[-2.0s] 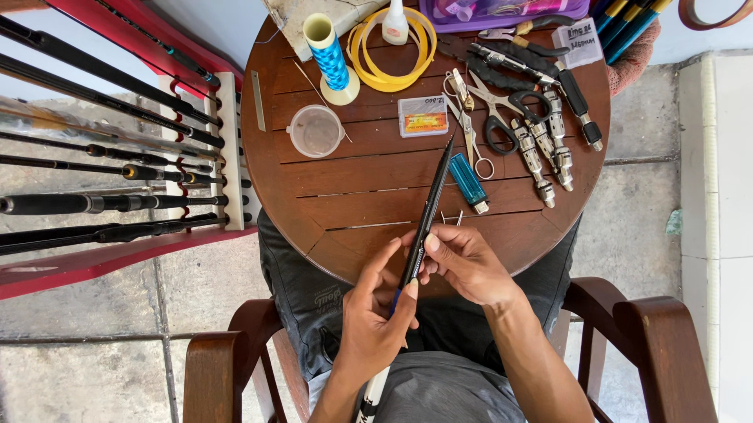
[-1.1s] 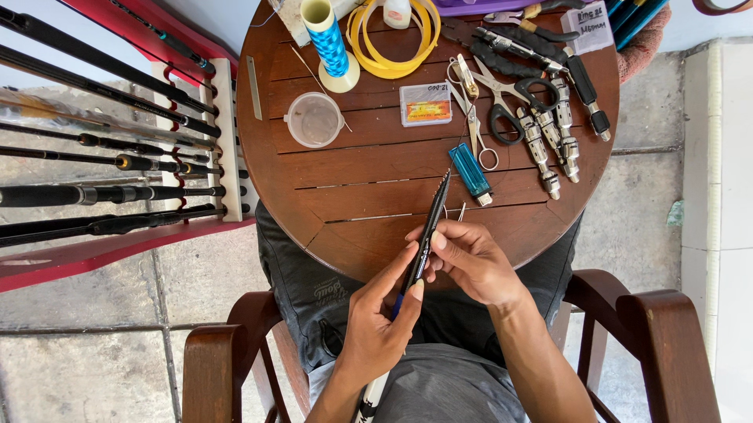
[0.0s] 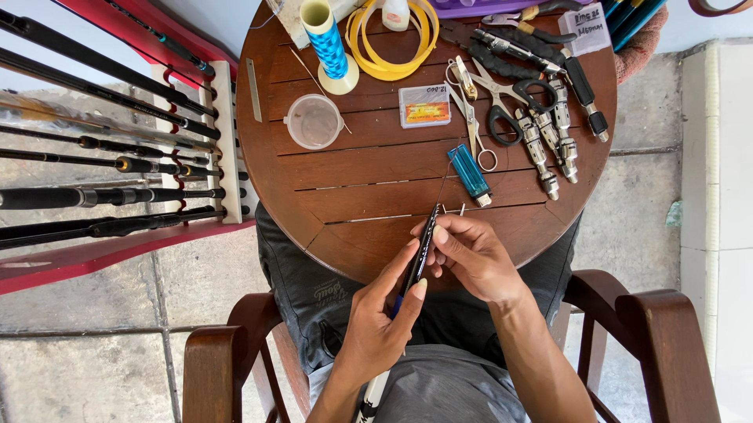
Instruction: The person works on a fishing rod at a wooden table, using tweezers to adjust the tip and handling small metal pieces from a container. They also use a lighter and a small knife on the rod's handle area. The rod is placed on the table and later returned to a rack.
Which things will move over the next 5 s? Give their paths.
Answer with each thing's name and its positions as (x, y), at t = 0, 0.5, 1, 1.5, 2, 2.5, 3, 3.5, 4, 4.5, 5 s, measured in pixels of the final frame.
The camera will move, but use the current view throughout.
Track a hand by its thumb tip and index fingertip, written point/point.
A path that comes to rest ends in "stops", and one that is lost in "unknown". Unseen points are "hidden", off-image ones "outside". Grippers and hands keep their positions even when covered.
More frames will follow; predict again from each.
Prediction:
blue and white telescopic fishing rod: (398, 305) (397, 305) (397, 306) (396, 303) (395, 300) (377, 376) stops
left hand: (420, 288)/(416, 242) (419, 286)/(416, 240) (420, 285)/(418, 234) (419, 283)/(418, 232) (418, 279)/(416, 224) (416, 282)/(415, 218) (415, 282)/(418, 221) (419, 282)/(422, 221) (418, 282)/(421, 222) (418, 282)/(421, 220) (416, 280)/(400, 214)
right hand: (436, 234)/(414, 234) (432, 240)/(410, 238) (434, 231)/(415, 233) (437, 230)/(414, 232) (430, 224)/(415, 224) (433, 221)/(413, 219) (432, 220)/(417, 219) (438, 209)/(422, 211) (437, 208)/(423, 210) (436, 209)/(421, 212) (441, 210)/(417, 215)

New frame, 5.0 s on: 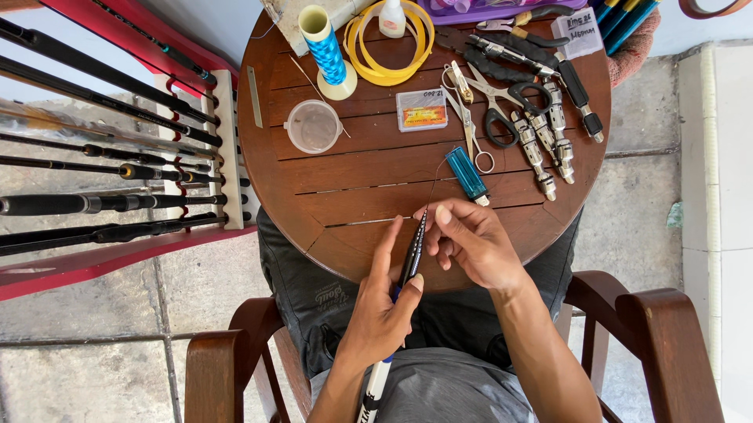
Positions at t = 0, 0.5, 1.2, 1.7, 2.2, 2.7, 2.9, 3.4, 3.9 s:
blue and white telescopic fishing rod: (379, 380) (378, 380) (365, 374) (300, 354) (279, 312) (291, 262) (330, 246) (426, 222) (437, 220)
left hand: (416, 281)/(399, 216) (418, 279)/(418, 256) (400, 260)/(398, 247) (295, 214)/(290, 211) (228, 154)/(222, 154) (173, 141)/(165, 141) (187, 154)/(182, 166) (279, 198)/(286, 206) (294, 203)/(301, 209)
right hand: (440, 212)/(417, 217) (426, 235)/(411, 233) (425, 253)/(405, 250) (334, 395)/(335, 384) outside/(324, 407) (360, 339)/(355, 332) (414, 308)/(405, 284) (520, 247)/(518, 223) (530, 242)/(526, 218)

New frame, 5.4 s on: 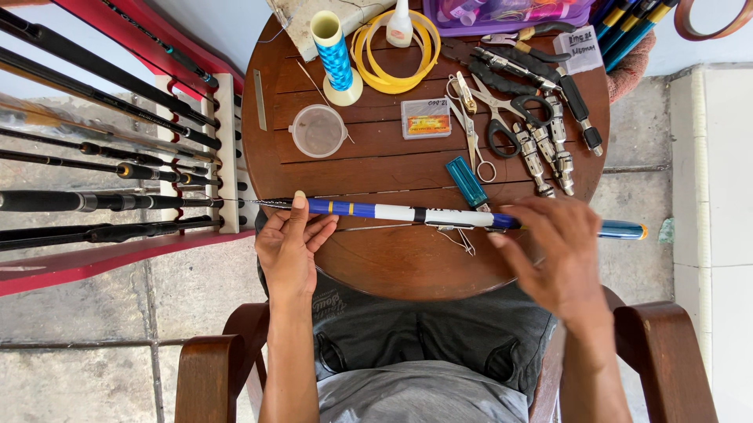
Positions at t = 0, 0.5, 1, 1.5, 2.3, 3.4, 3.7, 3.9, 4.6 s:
blue and white telescopic fishing rod: (440, 216) (433, 215) (433, 215) (438, 215) (434, 212) (428, 219) (422, 222) stops
left hand: (300, 197)/(306, 212) (300, 197)/(307, 210) (300, 198)/(307, 210) (299, 197)/(305, 210) (300, 193)/(307, 209) (289, 208)/(296, 223) (282, 213)/(289, 227) (278, 214)/(285, 228) (251, 220)/(261, 225)
right hand: (495, 235)/(502, 210) (419, 214)/(415, 205) (422, 201)/(418, 200) (460, 222)/(471, 207) (426, 224)/(427, 199) (591, 210)/(609, 204) (583, 210)/(599, 206) stops

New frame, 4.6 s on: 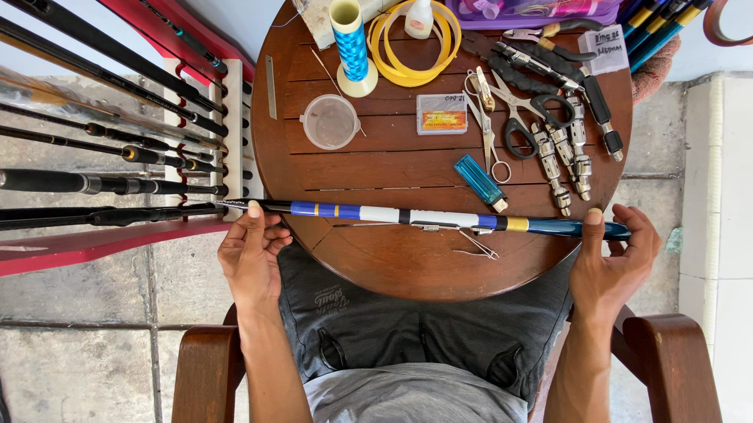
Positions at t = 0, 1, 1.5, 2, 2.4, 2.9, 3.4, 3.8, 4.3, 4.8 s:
small clear plastic box with handwritten label: (604, 51) (604, 51) (607, 44) (609, 44) (634, 49) (483, 190) (456, 220) (462, 218) (461, 220) (478, 230)
left hand: (255, 209)/(265, 214) (498, 407)/(484, 406) unknown
right hand: (595, 213)/(614, 210) (672, 128)/(690, 122) (601, 52)/(623, 49) (600, 63)/(614, 70) (629, 65)/(662, 87) (489, 226)/(510, 184) (479, 246)/(468, 239) (485, 243)/(473, 243) (487, 238)/(475, 236) (512, 211)/(534, 200)

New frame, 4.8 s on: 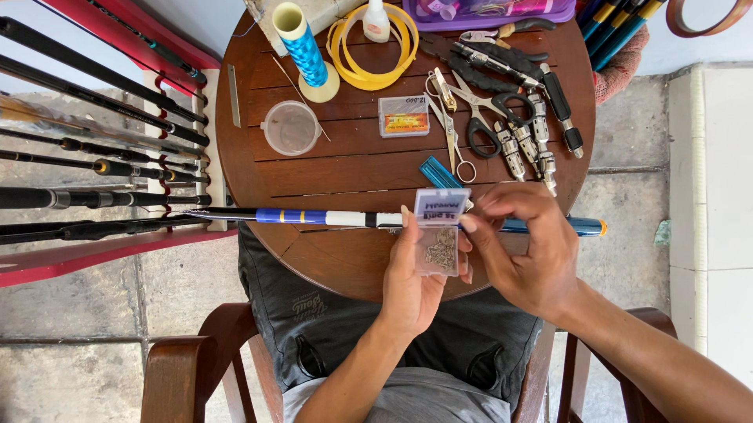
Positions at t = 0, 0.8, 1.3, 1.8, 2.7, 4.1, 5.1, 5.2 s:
small clear plastic box with handwritten label: (438, 235) (428, 228) (429, 227) (448, 230) (459, 234) (452, 231) (341, 262) (342, 259)
left hand: (408, 219)/(453, 217) (398, 217)/(428, 208) (400, 218)/(436, 205) (418, 218)/(453, 204) (431, 217)/(469, 216) (420, 217)/(464, 228) (309, 240)/(354, 235) (328, 244)/(352, 227)
right hand: (467, 216)/(487, 204) (450, 242)/(436, 232) (446, 249)/(431, 239) (449, 258)/(442, 252) (467, 243)/(458, 238) (459, 250)/(449, 244) (425, 184)/(434, 187) (418, 183)/(424, 184)

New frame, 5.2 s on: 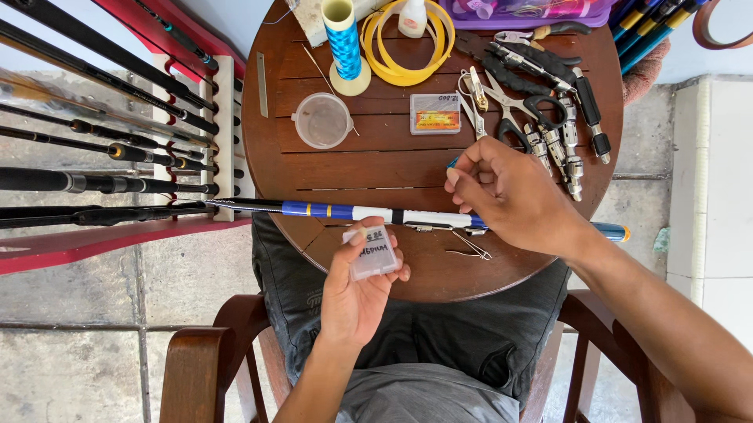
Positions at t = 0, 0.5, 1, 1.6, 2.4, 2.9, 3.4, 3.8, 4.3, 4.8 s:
small clear plastic box with handwritten label: (372, 253) (401, 210) (422, 193) (534, 94) (522, 25) (619, 46) (610, 53) stops
left hand: (359, 238)/(381, 221) (406, 206)/(399, 181) (421, 193)/(417, 176) (416, 218)/(430, 191) (395, 252)/(417, 251) (397, 254)/(418, 256) (395, 256)/(416, 257) (403, 256)/(422, 256) (415, 238)/(431, 233) (406, 270)/(404, 243)
right hand: (453, 180)/(459, 182) (459, 198)/(454, 180) (444, 220)/(436, 202) (543, 121)/(543, 111) (539, 38)/(546, 20) (636, 50)/(645, 46) (623, 65)/(625, 62) (612, 75)/(618, 61) (472, 103)/(487, 85) (421, 236)/(438, 223)

